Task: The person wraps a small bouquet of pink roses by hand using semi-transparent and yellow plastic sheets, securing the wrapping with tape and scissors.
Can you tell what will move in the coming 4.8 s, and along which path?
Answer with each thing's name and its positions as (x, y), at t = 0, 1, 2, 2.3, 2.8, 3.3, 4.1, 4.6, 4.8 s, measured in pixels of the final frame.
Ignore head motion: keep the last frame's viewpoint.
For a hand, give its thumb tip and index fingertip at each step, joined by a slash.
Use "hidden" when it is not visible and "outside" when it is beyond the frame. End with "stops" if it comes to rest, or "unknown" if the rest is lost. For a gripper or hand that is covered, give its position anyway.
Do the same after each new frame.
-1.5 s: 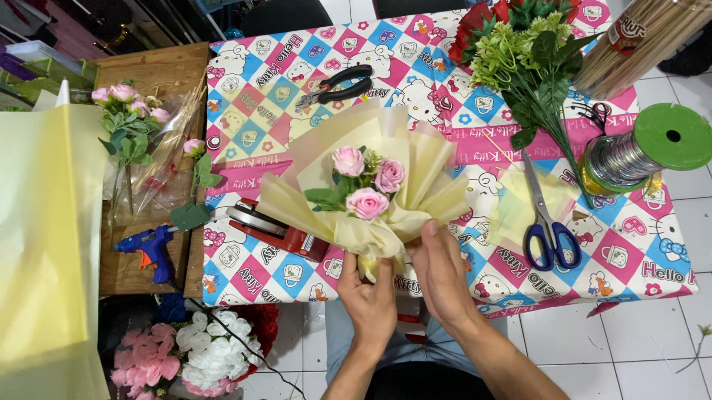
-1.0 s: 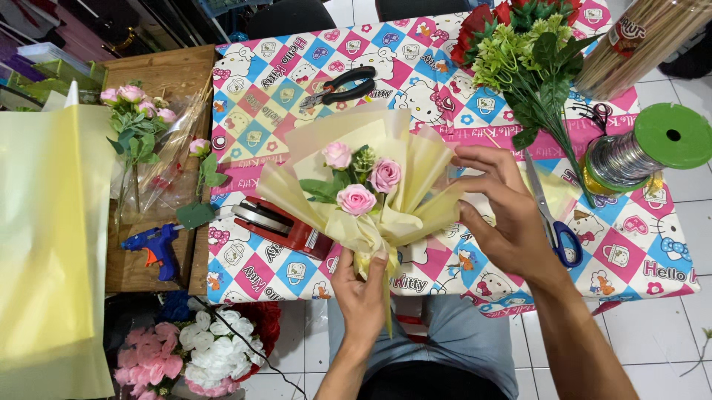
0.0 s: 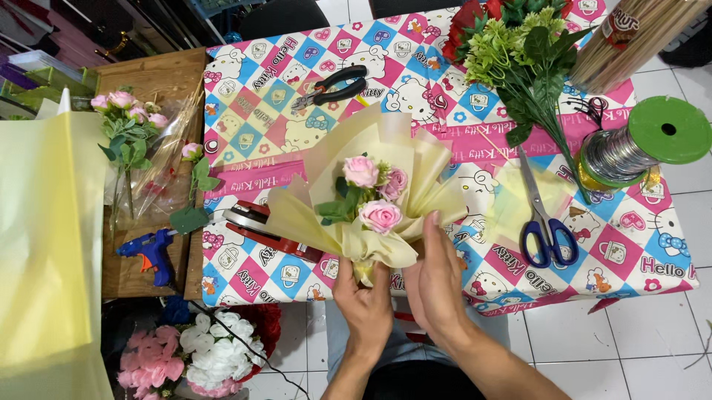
pink rose bouquet in yellow wrap: (370, 202) (361, 201) (333, 200) (318, 203) (303, 208) (303, 215) (300, 214) (340, 211) (344, 211)
left hand: (379, 258)/(369, 239) (377, 259)/(365, 238) (355, 257)/(344, 239) (340, 270)/(334, 255) (328, 281)/(326, 272) (330, 288)/(327, 271) (331, 265)/(327, 246) (364, 272)/(352, 244) (367, 274)/(358, 249)
right hand: (435, 212)/(400, 199) (449, 203)/(449, 207) (417, 209)/(389, 197) (365, 230)/(352, 218) (353, 210)/(340, 201) (343, 223)/(328, 213) (385, 268)/(374, 230) (382, 271)/(398, 274) (381, 269)/(399, 276)

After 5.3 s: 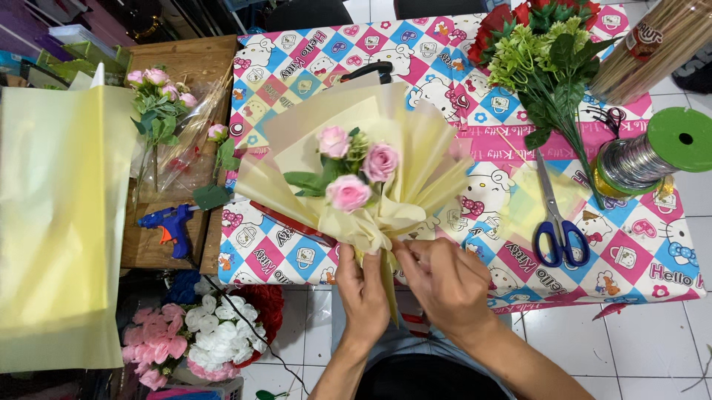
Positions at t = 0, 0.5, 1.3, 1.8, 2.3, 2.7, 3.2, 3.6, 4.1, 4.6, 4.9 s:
pink rose bouquet in yellow wrap: (356, 189) (368, 187) (385, 186) (374, 191) (385, 194) (381, 190) (389, 190) (416, 183) (433, 187) stops
left hand: (370, 247)/(369, 224) (380, 243)/(373, 212) (395, 240)/(391, 218) (383, 241)/(387, 228) (395, 244)/(398, 222) (392, 242)/(396, 229) (395, 245)/(392, 224) (418, 217)/(421, 234) (431, 224)/(414, 212) (418, 225)/(403, 204) (472, 250)/(473, 237)
right hand: (394, 242)/(417, 256) (390, 245)/(381, 226) (439, 201)/(424, 185) (454, 193)/(455, 152) (441, 194)/(423, 165) (436, 187)/(433, 160) (493, 195)/(426, 163) (480, 206)/(496, 184) (507, 231)/(523, 221) (539, 232)/(531, 230) (565, 231)/(555, 228)

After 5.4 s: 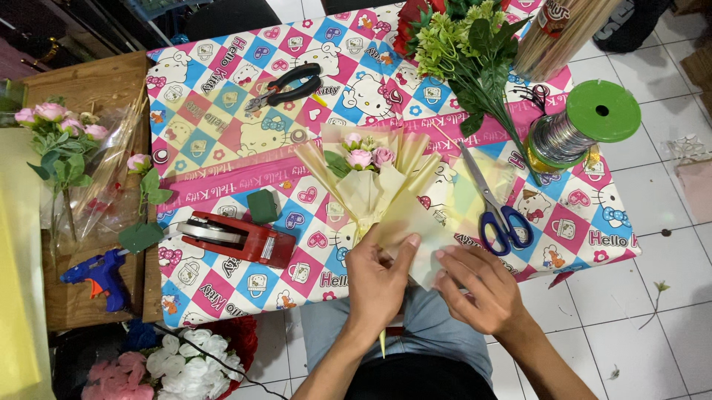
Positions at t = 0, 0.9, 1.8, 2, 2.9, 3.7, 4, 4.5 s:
translucent yellow wrapping sheet: (414, 236) (381, 262) (383, 263) (382, 262) (393, 289) (317, 219) (318, 221) (320, 231)
translucent yellow wrapping sheet: (478, 189) (478, 189) (465, 195) (463, 199) (461, 195) (466, 184) (462, 187) (462, 187)
left hand: (416, 236)/(411, 230) (355, 252)/(358, 256) (357, 252)/(360, 259) (355, 254)/(358, 258) (368, 276)/(365, 288) (328, 222)/(316, 219) (333, 222)/(309, 214) (290, 234)/(288, 255)
right hand: (434, 282)/(444, 277) (472, 228)/(490, 208) (463, 236)/(459, 222) (485, 235)/(497, 203) (443, 239)/(444, 229) (468, 188)/(496, 180) (353, 254)/(394, 236) (376, 218)/(407, 206)

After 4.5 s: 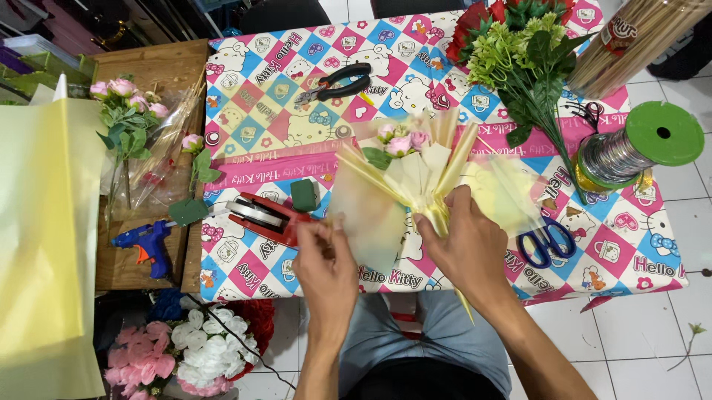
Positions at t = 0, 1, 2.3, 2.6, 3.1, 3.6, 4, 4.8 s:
translucent yellow wrapping sheet: (367, 222) (374, 266) (355, 269) (353, 269) (358, 260) (355, 261) (353, 263) (372, 254)
left hand: (338, 222)/(334, 242) (354, 286)/(341, 308) (348, 255)/(363, 250) (311, 260)/(362, 242) (379, 270)/(374, 252) (372, 266)/(373, 249) (363, 266)/(366, 253) (385, 277)/(378, 256)
right hand: (418, 217)/(451, 209) (390, 316)/(386, 310) (419, 303)/(399, 293) (410, 299)/(396, 300) (413, 294)/(402, 300) (411, 289)/(400, 301) (396, 299)/(398, 260) (388, 272)/(405, 245)

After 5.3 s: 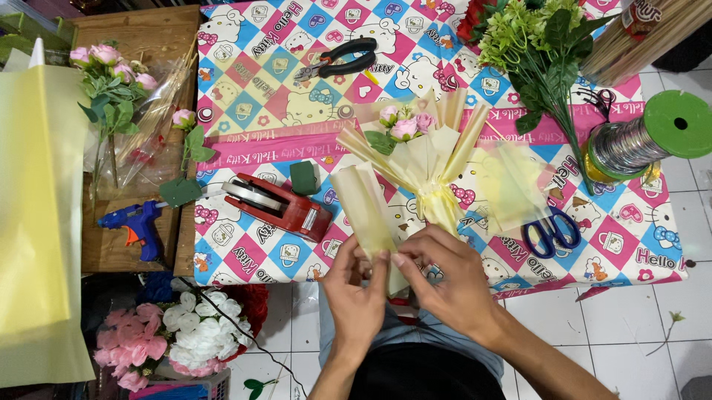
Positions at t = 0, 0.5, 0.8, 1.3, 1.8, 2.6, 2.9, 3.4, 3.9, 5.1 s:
pink rose bouquet in yellow wrap: (423, 161) (423, 161) (423, 161) (420, 161) (427, 181) (407, 225) (406, 227) (405, 229) (412, 220) (431, 205)
translucent yellow wrapping sheet: (369, 222) (367, 216) (367, 218) (370, 229) (360, 236) (355, 222) (353, 223) (353, 232) (348, 232) (355, 218)
left hand: (383, 251)/(375, 236) (392, 262)/(380, 248) (381, 254)/(377, 246) (381, 251)/(377, 241) (372, 255)/(366, 244) (386, 262)/(375, 243) (391, 268)/(369, 250) (393, 278)/(392, 274) (396, 273)/(391, 274) (404, 261)/(392, 259)
right hand: (397, 256)/(397, 255) (383, 263)/(382, 241) (392, 259)/(379, 241) (422, 189)/(450, 189) (433, 224)/(424, 205) (409, 261)/(410, 238) (408, 262)/(408, 245) (408, 266)/(404, 244) (407, 266)/(402, 236) (410, 254)/(416, 212)

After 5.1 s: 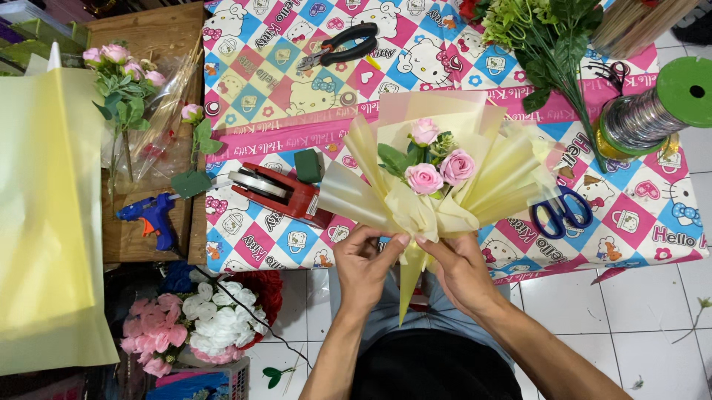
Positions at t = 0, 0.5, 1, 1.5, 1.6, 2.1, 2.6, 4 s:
pink rose bouquet in yellow wrap: (432, 187) (422, 183) (418, 182) (415, 181) (414, 181) (411, 179) (408, 183) (417, 177)
translucent yellow wrapping sheet: (356, 202) (343, 198) (346, 196) (343, 197) (342, 197) (337, 202) (347, 183) (343, 193)
left hand: (406, 244)/(395, 242) (392, 234)/(389, 236) (394, 232)/(389, 230) (389, 233)/(391, 229) (389, 233)/(393, 227) (333, 224)/(357, 194) (345, 188)/(352, 166) (348, 229)/(324, 190)
right hand: (412, 236)/(418, 194) (396, 234)/(402, 191) (395, 236)/(401, 192) (394, 235)/(393, 203) (392, 233)/(389, 200) (392, 231)/(392, 194) (393, 238)/(389, 203) (402, 229)/(397, 197)

